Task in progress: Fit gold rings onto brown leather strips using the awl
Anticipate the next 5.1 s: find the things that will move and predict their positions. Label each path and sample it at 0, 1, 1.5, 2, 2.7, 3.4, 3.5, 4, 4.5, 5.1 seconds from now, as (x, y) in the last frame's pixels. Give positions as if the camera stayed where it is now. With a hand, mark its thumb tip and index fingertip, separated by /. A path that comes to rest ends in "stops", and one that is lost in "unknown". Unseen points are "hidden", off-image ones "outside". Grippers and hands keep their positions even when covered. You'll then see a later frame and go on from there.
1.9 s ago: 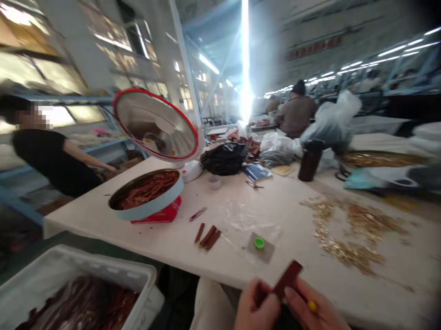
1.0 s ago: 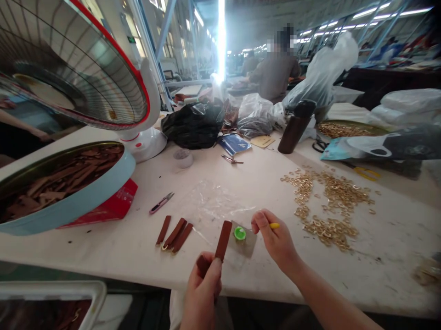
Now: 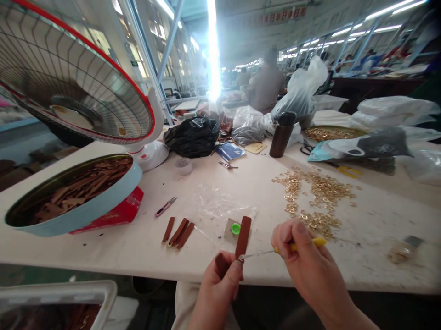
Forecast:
yellow-handled awl: (291, 247) (299, 299) (269, 282) (266, 277) outside (321, 237) (327, 250) (311, 298) (322, 317) (314, 319)
brown leather strip: (243, 237) (274, 266) (255, 259) (174, 228) stops
brown leather strip: (221, 265) hidden hidden hidden (248, 289) (249, 276) (249, 274) (251, 272) (252, 290) (250, 290)
small gold ring: hidden hidden hidden hidden hidden hidden (309, 242) (283, 282) (292, 312) (282, 310)
left hand: (240, 259)/(238, 269) (271, 299)/(264, 311) (244, 285)/(238, 296) (166, 237)/(169, 245) (276, 295)/(265, 295) unknown
right hand: (294, 221)/(284, 246) (268, 293)/(265, 298) (247, 275)/(248, 283) (238, 273)/(241, 284) (293, 316)/(286, 307) (319, 236)/(314, 236) (314, 243)/(310, 244) (293, 285)/(294, 296) (293, 314)/(306, 325) (285, 306)/(289, 323)

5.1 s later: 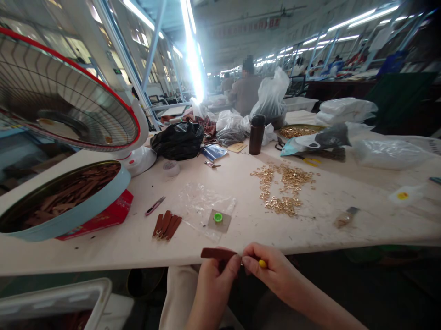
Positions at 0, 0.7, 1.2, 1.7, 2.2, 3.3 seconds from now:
yellow-handled awl: (263, 264) (267, 284) (265, 269) (258, 262) (252, 234) (249, 206)
brown leather strip: (220, 254) (223, 252) (246, 256) (243, 242) (230, 230) (213, 216)
small gold ring: (242, 263) hidden hidden hidden hidden (211, 229)
left hand: (239, 255)/(241, 261) (242, 269)/(242, 274) (245, 274)/(251, 274) (241, 260)/(242, 266) (225, 242)/(229, 254) (211, 227)/(213, 238)
right hand: (243, 259)/(246, 271) (247, 275)/(243, 276) (245, 264)/(248, 266) (240, 254)/(244, 262) (246, 216)/(245, 231) (257, 188)/(246, 201)

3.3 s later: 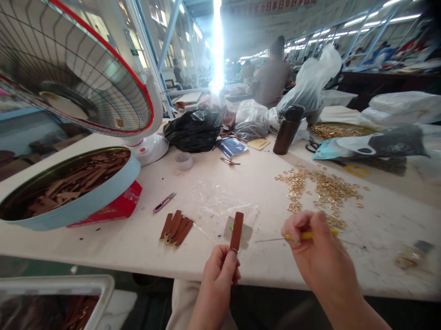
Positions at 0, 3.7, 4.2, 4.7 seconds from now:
yellow-handled awl: (299, 237) hidden hidden (228, 281)
bunch of brown leather strips: hidden (61, 189) (30, 175) (147, 216)
left hand: (235, 250)/(236, 262) (64, 180)/(60, 177) (35, 171)/(30, 168) (149, 220)/(155, 205)

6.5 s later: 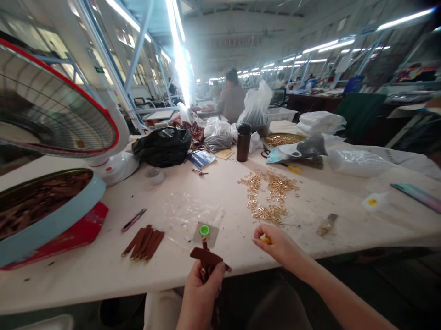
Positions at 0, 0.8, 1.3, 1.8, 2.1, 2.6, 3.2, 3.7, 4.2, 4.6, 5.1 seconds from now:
yellow-handled awl: (266, 240) (254, 299) (243, 301) (247, 288) (252, 302) (259, 322) (252, 314) (252, 310) (252, 315) (255, 306) (256, 299)
bunch of brown leather strips: (206, 268) (205, 312) (200, 292) (204, 288) (208, 296) (211, 299) (206, 295) (208, 295) (206, 295) (212, 294) (226, 303)
brown leather strip: (209, 258) (217, 294) (202, 277) (204, 270) (210, 272) (219, 269) (210, 269) (209, 271) (209, 270) (216, 270) (237, 278)
small gold ring: (254, 239) (228, 286) (223, 281) (224, 282) (226, 290) (229, 305) (230, 294) (230, 293) (228, 300) hidden hidden
left hand: (225, 259)/(221, 265) (222, 297)/(221, 299) (222, 280)/(217, 282) (223, 281)/(219, 285) (227, 295)/(224, 296) (225, 289)/(226, 299) (223, 284)/(221, 295) (221, 285)/(222, 296) (221, 285)/(221, 297) (229, 290)/(230, 295) (234, 305)/(237, 308)
right hand: (258, 238)/(257, 241) (235, 294)/(226, 286) (231, 289)/(219, 279) (228, 283)/(222, 272) (231, 293)/(229, 306) (233, 314)/(237, 311) (229, 299)/(237, 321) (229, 298)/(239, 322) (230, 304)/(229, 308) (231, 297)/(235, 313) (234, 293)/(234, 295)

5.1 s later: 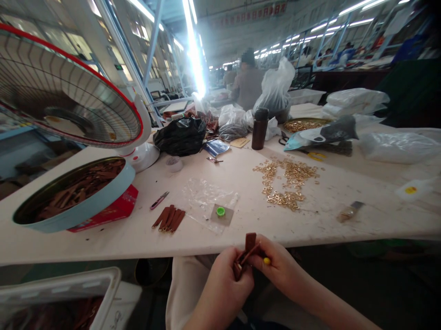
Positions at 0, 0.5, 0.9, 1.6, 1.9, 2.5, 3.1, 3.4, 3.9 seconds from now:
yellow-handled awl: (267, 261) (264, 260) (251, 246) (240, 200) (233, 198) (244, 197) (231, 202) (230, 202) (249, 207)
bunch of brown leather strips: (240, 263) (234, 254) (227, 248) (199, 226) (196, 225) (200, 223) (196, 225) (194, 224) (205, 228)
brown leather strip: (250, 246) (254, 237) (242, 229) (210, 212) (207, 212) (211, 209) (206, 210) (204, 210) (217, 212)
small gold ring: hidden hidden hidden hidden hidden (209, 220) (205, 222) (203, 221) (215, 226)
left hand: (247, 265)/(249, 268) (246, 256)/(247, 257) (236, 247)/(238, 250) (207, 222)/(207, 225) (203, 221)/(204, 226) (208, 219)/(209, 224) (205, 219)/(206, 226) (203, 219)/(205, 226) (214, 223)/(216, 229)
right hand: (247, 256)/(247, 257) (245, 249)/(240, 252) (234, 237)/(230, 240) (239, 188)/(235, 200) (227, 190)/(225, 200) (250, 183)/(241, 194) (224, 195)/(224, 205) (223, 195)/(223, 203) (260, 188)/(249, 203)

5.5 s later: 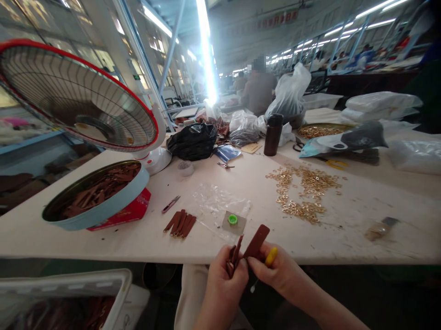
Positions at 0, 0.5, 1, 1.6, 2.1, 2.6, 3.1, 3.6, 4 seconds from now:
yellow-handled awl: (267, 265) (247, 248) (249, 253) (289, 273) (338, 227) (318, 224) (309, 271) (291, 303) (281, 283)
bunch of brown leather strips: (234, 257) (191, 241) (170, 260) (236, 284) (233, 262) (231, 247) (237, 251) (237, 268) (233, 270)
brown leather strip: (256, 243) (208, 225) (179, 226) hidden hidden hidden hidden hidden hidden
brown leather strip: hidden hidden hidden (241, 252) (239, 245) (238, 240) (245, 240) (245, 255) (238, 256)
small gold ring: hidden hidden hidden hidden hidden hidden (284, 256) (272, 268) (261, 278)
left hand: (245, 260)/(244, 265) (196, 238)/(197, 242) (181, 236)/(184, 238) (247, 255)/(241, 259) unknown
right hand: (246, 260)/(240, 262) (230, 240)/(231, 242) (230, 242)/(226, 245) (265, 256)/(271, 280) (336, 224)/(322, 218) (319, 224)/(317, 226) (291, 256)/(288, 262) (272, 284)/(271, 294) (265, 279)/(270, 298)

